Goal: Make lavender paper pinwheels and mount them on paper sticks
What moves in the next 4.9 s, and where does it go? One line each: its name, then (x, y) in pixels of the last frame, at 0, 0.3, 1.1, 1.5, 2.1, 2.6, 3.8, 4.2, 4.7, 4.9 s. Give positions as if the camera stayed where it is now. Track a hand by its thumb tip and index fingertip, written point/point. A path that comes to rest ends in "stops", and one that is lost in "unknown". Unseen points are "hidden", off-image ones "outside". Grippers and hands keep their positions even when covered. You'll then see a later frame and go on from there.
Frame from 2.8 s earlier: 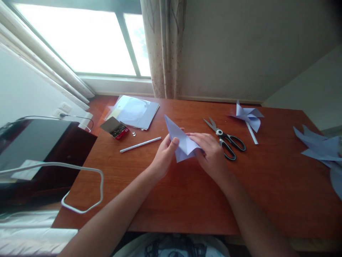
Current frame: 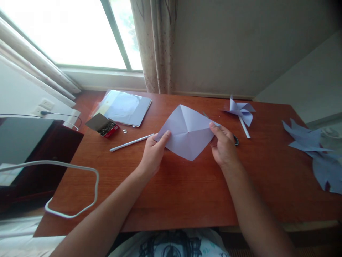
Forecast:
creased lavender paper square: (188, 132) (188, 131) (184, 130) (176, 126) (173, 126) (166, 117) (156, 111) stops
black and white scissors: (219, 131) (218, 130) (215, 130) (215, 130) (225, 114) (208, 122) (185, 150) stops
left hand: (172, 131)/(172, 138) (172, 130)/(171, 140) (184, 143)/(182, 148) (180, 139)/(177, 144) (178, 139)/(175, 137) (177, 135)/(175, 146) (170, 133)/(171, 145) stops
right hand: (209, 124)/(206, 125) (208, 124)/(208, 131) (216, 120)/(210, 125) (220, 138)/(221, 131) (229, 127)/(225, 120) (218, 131)/(202, 129) (186, 168)/(183, 155) (190, 164)/(182, 157) stops

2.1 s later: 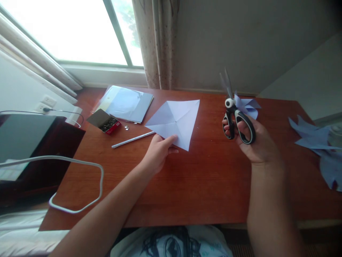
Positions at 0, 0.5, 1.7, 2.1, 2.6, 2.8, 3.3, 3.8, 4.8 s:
creased lavender paper square: (176, 122) (168, 113) (158, 106) stops
black and white scissors: (231, 109) (214, 118) (189, 147) stops
left hand: (180, 136)/(178, 134) (180, 131)/(177, 143) (173, 129)/(174, 142) stops
right hand: (235, 123)/(229, 116) (223, 127)/(206, 125) (189, 165)/(185, 151) (194, 161)/(185, 153) (194, 162)/(185, 154) (195, 161)/(185, 154) (193, 161)/(185, 155) stops

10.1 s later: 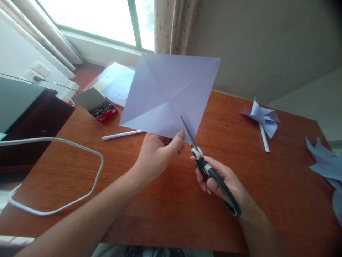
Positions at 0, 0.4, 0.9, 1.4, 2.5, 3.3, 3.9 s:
right hand: (206, 179)/(191, 162) (204, 179)/(191, 162) (209, 181)/(192, 162) (211, 183)/(191, 162) (209, 181)/(190, 163) (208, 179)/(190, 162) (208, 179)/(190, 162)

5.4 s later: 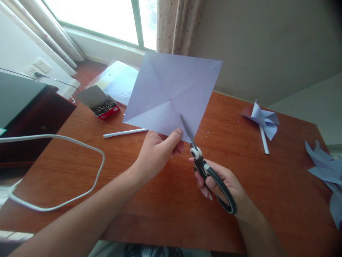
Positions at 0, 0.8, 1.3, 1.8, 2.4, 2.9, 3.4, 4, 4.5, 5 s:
creased lavender paper square: (171, 99) (171, 100) (171, 100) (171, 103) (170, 105) (171, 108) (178, 114) stops
left hand: (183, 131)/(182, 149) (183, 131)/(183, 149) (183, 130)/(183, 149) (182, 130)/(182, 145) (173, 123)/(172, 139) (175, 124)/(173, 139) (183, 130)/(180, 145) (186, 133)/(182, 149) (186, 133)/(181, 150) (185, 133)/(181, 152)

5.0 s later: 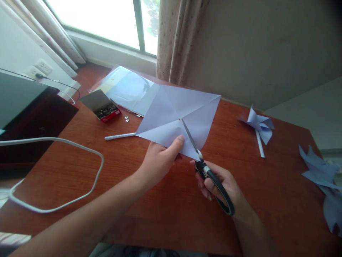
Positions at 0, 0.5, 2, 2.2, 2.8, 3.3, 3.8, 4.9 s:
creased lavender paper square: (179, 119) (179, 119) (179, 117) (180, 117) (173, 112) (193, 129) (200, 154) (199, 133)
black and white scissors: (201, 161) (201, 161) (202, 160) (202, 160) (199, 164) (241, 142) (244, 143) (229, 145)
left hand: (185, 137)/(181, 154) (185, 136)/(181, 154) (184, 136)/(181, 155) (184, 136)/(181, 154) (178, 130)/(175, 144) (189, 147)/(190, 152) (186, 166)/(183, 166) (206, 162)/(203, 170)
right hand: (203, 178)/(190, 169) (202, 177)/(190, 168) (201, 178)/(190, 168) (201, 178)/(191, 168) (208, 185)/(191, 166) (229, 156)/(227, 145) (229, 155)/(233, 144) (216, 155)/(216, 151)

